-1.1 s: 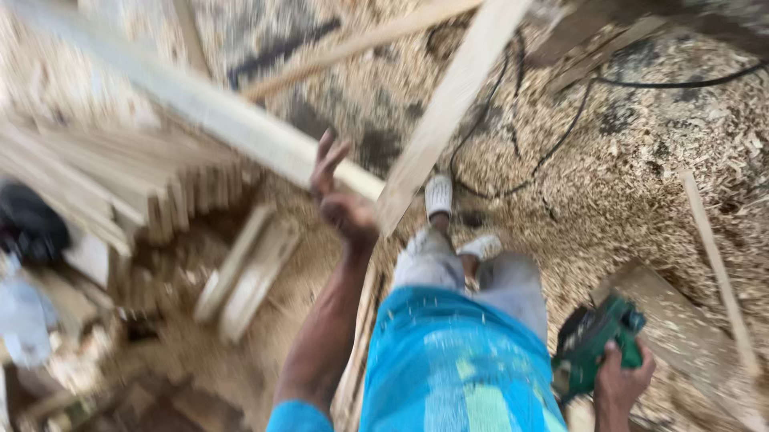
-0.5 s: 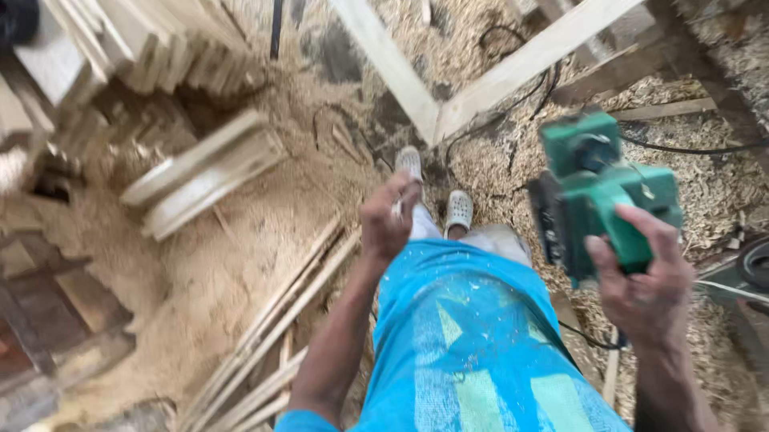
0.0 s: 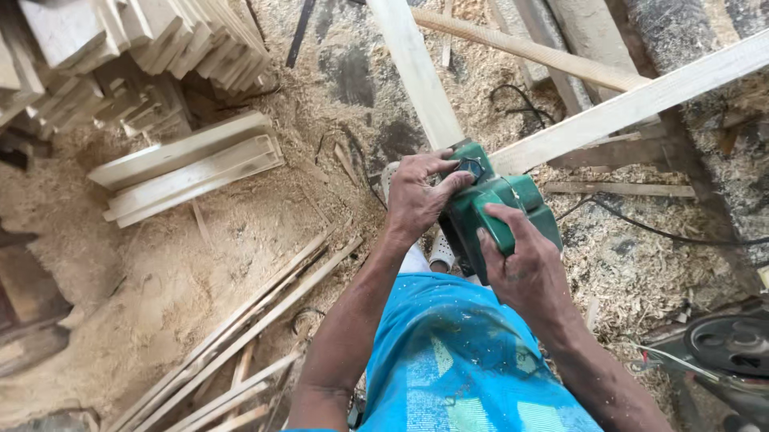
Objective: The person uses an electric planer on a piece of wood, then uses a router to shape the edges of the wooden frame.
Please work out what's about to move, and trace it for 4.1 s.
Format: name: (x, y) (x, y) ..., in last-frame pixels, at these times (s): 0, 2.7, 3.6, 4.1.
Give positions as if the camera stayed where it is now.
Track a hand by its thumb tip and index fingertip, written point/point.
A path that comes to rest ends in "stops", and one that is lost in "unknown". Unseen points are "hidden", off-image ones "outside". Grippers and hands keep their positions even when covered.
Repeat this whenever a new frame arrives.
green electric planer: (495, 210) outside (455, 136) (415, 43)
left hand: (468, 180)/(458, 162) outside (434, 101)/(391, 74) (383, 1)/outside
right hand: (480, 234)/(489, 205) outside (448, 165)/(462, 136) (400, 51)/(414, 23)

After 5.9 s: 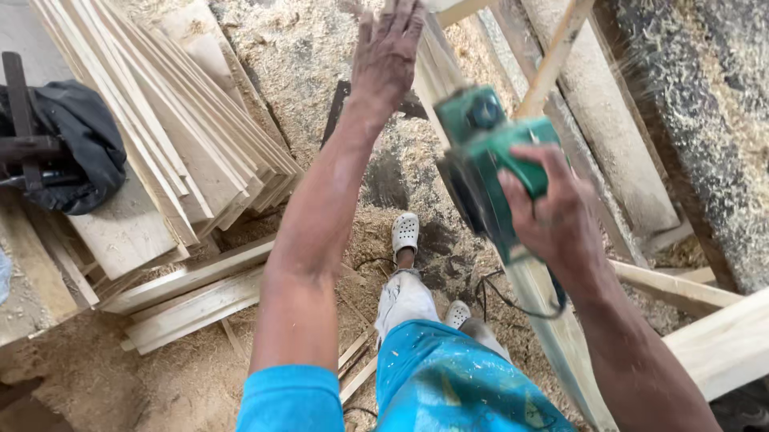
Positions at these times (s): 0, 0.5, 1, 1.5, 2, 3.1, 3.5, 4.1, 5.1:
green electric planer: (499, 168) outside outside outside (648, 410) (623, 402) (649, 420) outside (601, 323)
left hand: (384, 40)/(414, 1) (471, 228)/(516, 206) outside (438, 399)/(430, 387) (428, 387)/(419, 377) (553, 415)/(527, 376) (606, 430)/(581, 391) (424, 383)/(419, 377) (591, 377)/(571, 335)
right hand: (506, 177)/(518, 153) outside outside outside (638, 408)/(653, 398) (618, 396)/(636, 388) (653, 411)/(665, 391) outside (593, 328)/(605, 312)

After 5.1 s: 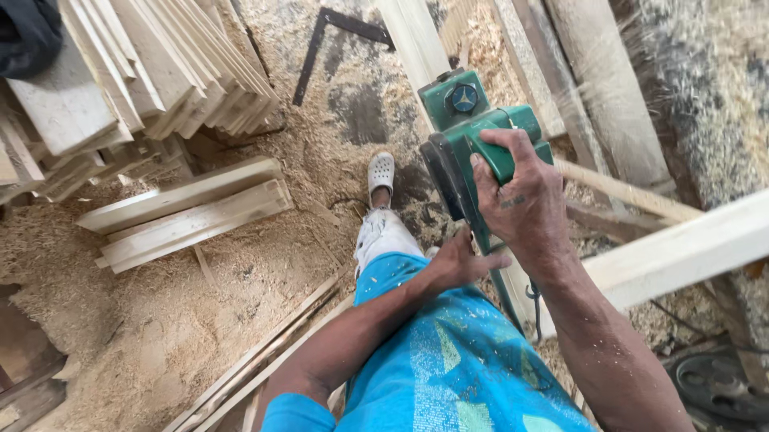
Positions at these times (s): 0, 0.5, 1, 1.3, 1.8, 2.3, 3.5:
green electric planer: (483, 150) outside outside outside (645, 142) (680, 431) (574, 333)
left hand: (508, 264)/(497, 228) (471, 130)/(458, 110) (471, 135)/(436, 115) (442, 116)/(413, 84) outside (490, 323)/(542, 297) (394, 282)/(391, 274)
right hand: (475, 158)/(487, 135) outside outside outside (706, 172)/(732, 166) outside (547, 368)/(562, 345)

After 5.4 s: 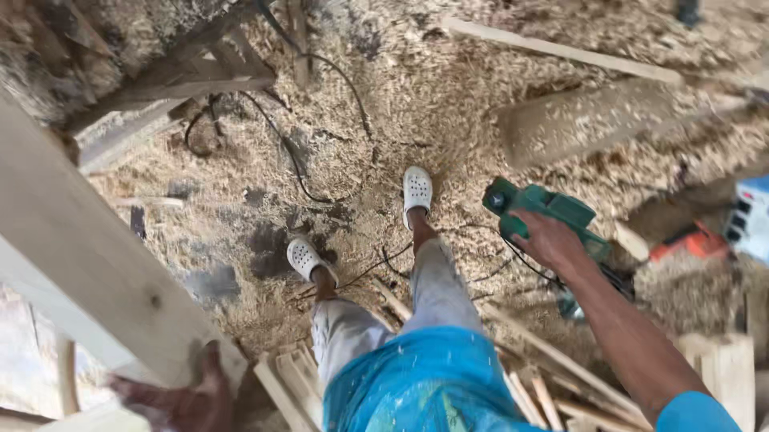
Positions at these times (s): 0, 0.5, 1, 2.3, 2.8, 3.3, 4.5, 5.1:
green electric planer: (547, 218) (488, 92) (478, 70) (449, 98) (449, 98) hidden hidden hidden
right hand: (514, 241)/(513, 213) (463, 116)/(452, 105) (492, 100)/(495, 74) (283, 166)/(288, 156) outside outside outside outside

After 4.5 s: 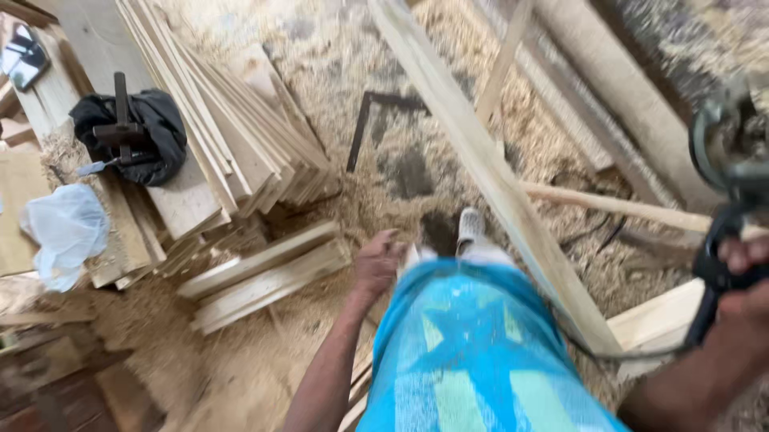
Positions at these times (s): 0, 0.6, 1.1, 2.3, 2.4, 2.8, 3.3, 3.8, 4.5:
grey-green router with black handle: (735, 162) outside outside outside outside outside outside outside outside
left hand: (402, 243)/(396, 230) (299, 196)/(303, 204) outside outside outside outside outside outside outside
right hand: (717, 307)/(752, 303) outside outside outside outside outside outside outside outside

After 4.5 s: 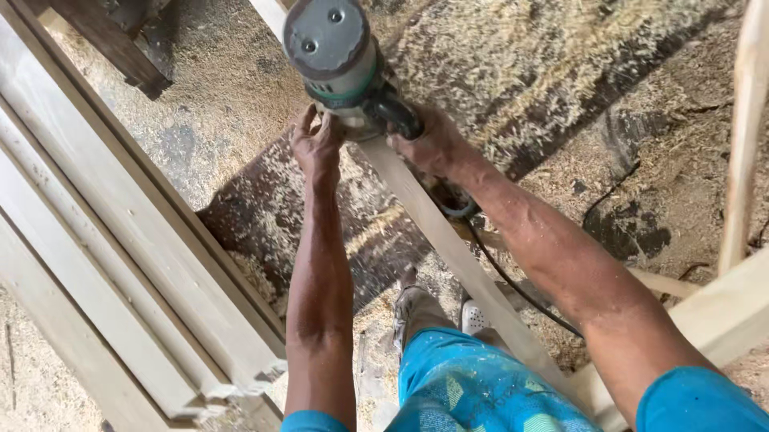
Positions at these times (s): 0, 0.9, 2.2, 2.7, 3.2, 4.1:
grey-green router with black handle: (339, 66) (381, 148) (569, 366) (589, 388) (676, 375) outside
left hand: (335, 112)/(315, 103) (620, 336)/(638, 330) (535, 377)/(508, 346) (534, 379)/(521, 353) (685, 311)/(657, 311) outside
right hand: (393, 137)/(393, 131) (436, 201)/(432, 194) outside/(626, 417) outside outside/(709, 427) outside

